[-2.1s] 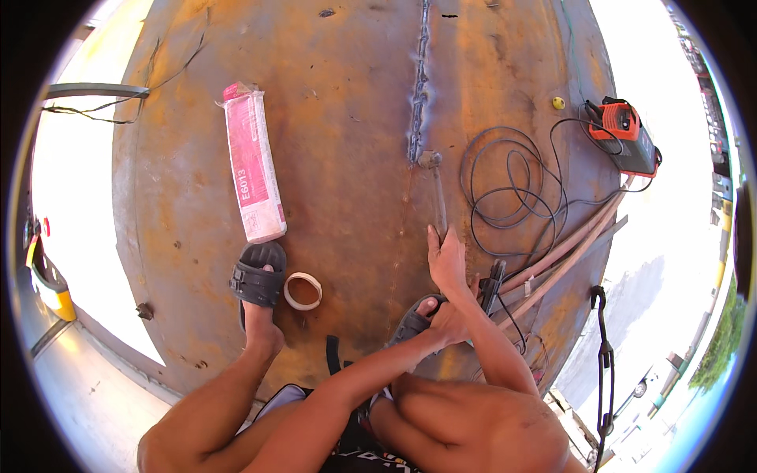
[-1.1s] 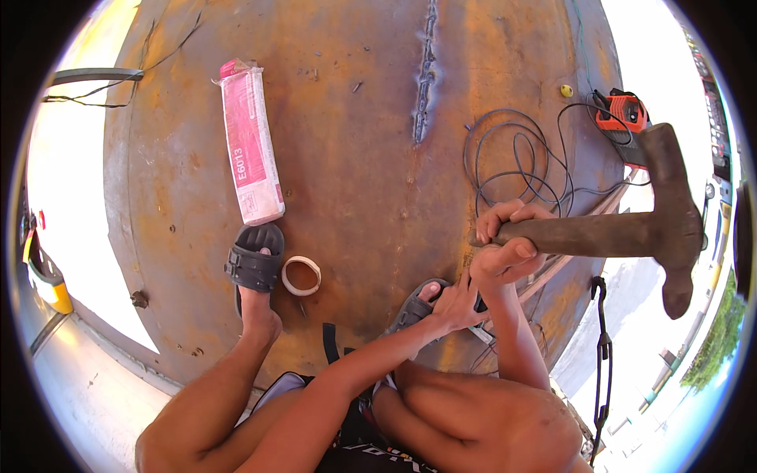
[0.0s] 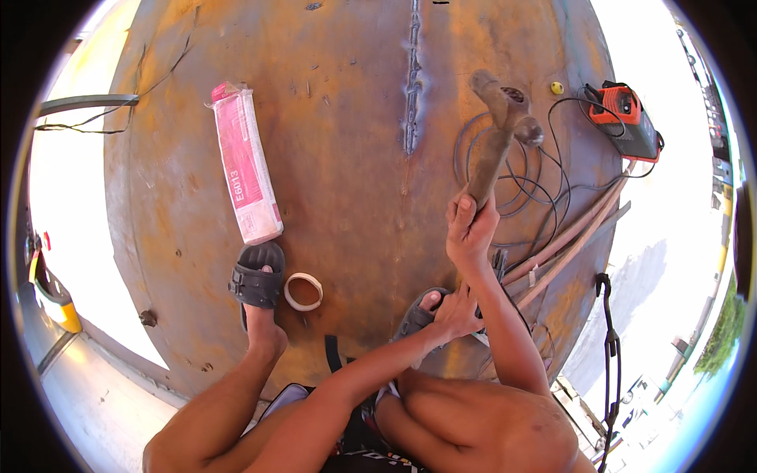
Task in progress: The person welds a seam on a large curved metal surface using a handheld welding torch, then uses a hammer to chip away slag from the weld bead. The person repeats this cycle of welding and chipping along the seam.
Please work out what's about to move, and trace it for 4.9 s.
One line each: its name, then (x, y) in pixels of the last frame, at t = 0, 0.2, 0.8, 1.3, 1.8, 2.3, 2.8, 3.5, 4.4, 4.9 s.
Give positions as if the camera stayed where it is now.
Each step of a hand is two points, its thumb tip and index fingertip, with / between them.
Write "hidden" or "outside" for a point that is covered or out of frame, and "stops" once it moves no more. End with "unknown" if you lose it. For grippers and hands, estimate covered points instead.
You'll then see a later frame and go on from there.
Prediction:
metal hammer: (490, 160) (461, 148) (451, 108) (462, 104) (463, 66) (446, 97) (442, 47) (456, 54) (449, 76) (453, 72)
black electrode holder: (497, 271) (493, 272) (479, 293) (479, 296) (486, 284) (495, 280) (487, 280) (491, 278) (487, 278) (485, 278)
left hand: (489, 319)/(476, 279) (489, 320)/(473, 274) (490, 318)/(470, 271) (489, 317)/(469, 264) (494, 314)/(470, 263) (497, 314)/(472, 263) (494, 311)/(468, 262) stops
right hand: (451, 193)/(454, 197) (453, 172)/(452, 191) (447, 148)/(455, 166) (443, 150)/(448, 163) (438, 115)/(448, 125) (444, 120)/(458, 137) (449, 72)/(464, 98) (457, 60)/(475, 87) (459, 66)/(456, 106) (457, 65)/(459, 103)

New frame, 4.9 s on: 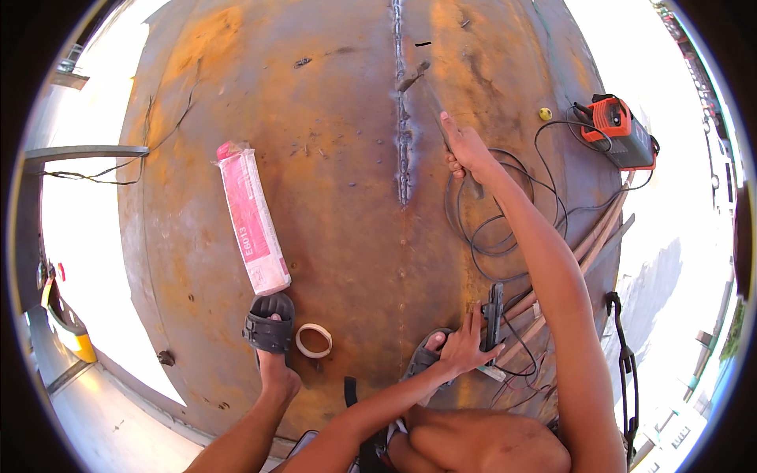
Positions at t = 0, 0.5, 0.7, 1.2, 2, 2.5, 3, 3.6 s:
metal hammer: (440, 116) (447, 137) (442, 158) (447, 171) (447, 157) (453, 148) stops
black electrode holder: (492, 315) (493, 314) (492, 314) (490, 324) (484, 327) (459, 289) (463, 249) (448, 293)
pink welding electrode box: (251, 220) (251, 220) (251, 220) (251, 220) (251, 220) (251, 220) (251, 220) (266, 214)
left hand: (501, 346)/(472, 300) (503, 346)/(472, 301) (501, 346)/(470, 301) (500, 347)/(472, 301) (498, 346)/(471, 299) (478, 308)/(435, 279) (436, 321)/(439, 247) (251, 125)/(254, 129)
right hand: (444, 109)/(450, 147) (448, 167)/(459, 187) (451, 184)/(462, 204) (442, 192)/(453, 202) (446, 185)/(457, 191) (438, 187)/(450, 179) (437, 257)/(448, 250) (448, 330)/(481, 283)

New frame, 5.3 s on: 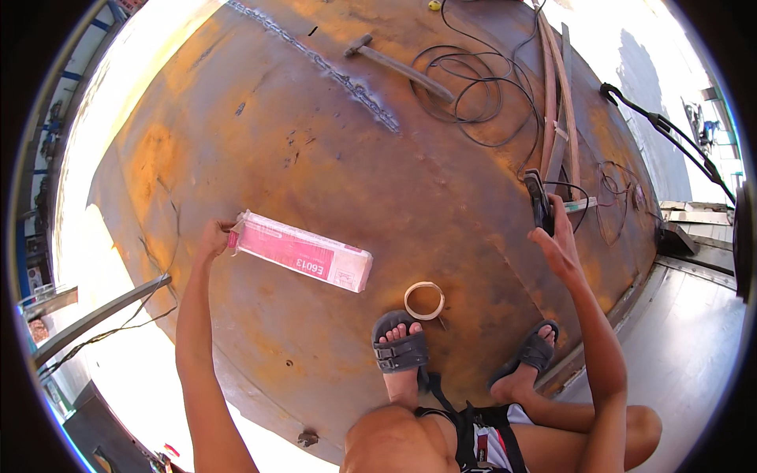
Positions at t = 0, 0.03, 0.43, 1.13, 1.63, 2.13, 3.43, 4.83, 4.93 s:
black electrode holder: (539, 203) (539, 203) (518, 188) (514, 193) (481, 194) (485, 187) (434, 238) (669, 232) (670, 218)
thin welding electrode rod: hidden hidden hidden (239, 204) (247, 235) (314, 368) (359, 287) (597, 148) (623, 112)
left hand: (242, 231)/(240, 223) (242, 231)/(240, 223) (246, 229)/(247, 222) (200, 186)/(205, 187) (220, 144)/(225, 139) (294, 347)/(308, 339) (362, 293)/(364, 276) (520, 246)/(535, 210) (514, 249)/(524, 213)
right hand: (533, 231)/(545, 197) (530, 230)/(543, 196) (514, 218)/(525, 180) (501, 217)/(517, 178) (475, 226)/(489, 173) (474, 223)/(489, 180) (422, 259)/(441, 252) (672, 246)/(656, 218) (675, 227)/(658, 205)

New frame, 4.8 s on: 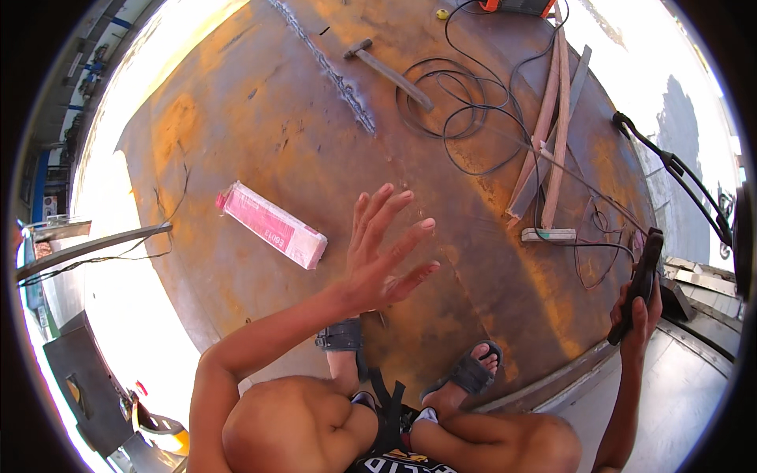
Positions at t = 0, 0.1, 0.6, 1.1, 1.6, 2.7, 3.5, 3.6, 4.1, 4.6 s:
black electrode holder: (641, 281) (647, 266) (465, 291) (452, 238) (446, 231) (499, 209) (434, 239) (433, 236) (433, 235) (454, 234)
thin welding electrode rod: (565, 173) (604, 135) (418, 205) (401, 169) (401, 165) (420, 142) (394, 166) (392, 166) (391, 164) (404, 158)
left hand: (432, 258)/(440, 222) (424, 259)/(430, 223) (404, 192)/(413, 187) (452, 262)/(450, 230) (452, 259)/(443, 228) (452, 263)/(457, 225) (427, 255)/(439, 250) (426, 255)/(439, 254) (426, 254)/(440, 252) (428, 256)/(442, 238)
right hand: (638, 298)/(631, 263) (648, 276)/(637, 249) (437, 318)/(470, 274) (430, 275)/(467, 219) (427, 268)/(460, 212) (475, 240)/(510, 187) (404, 262)/(444, 216) (404, 260)/(442, 213) (406, 259)/(443, 213) (422, 258)/(464, 216)

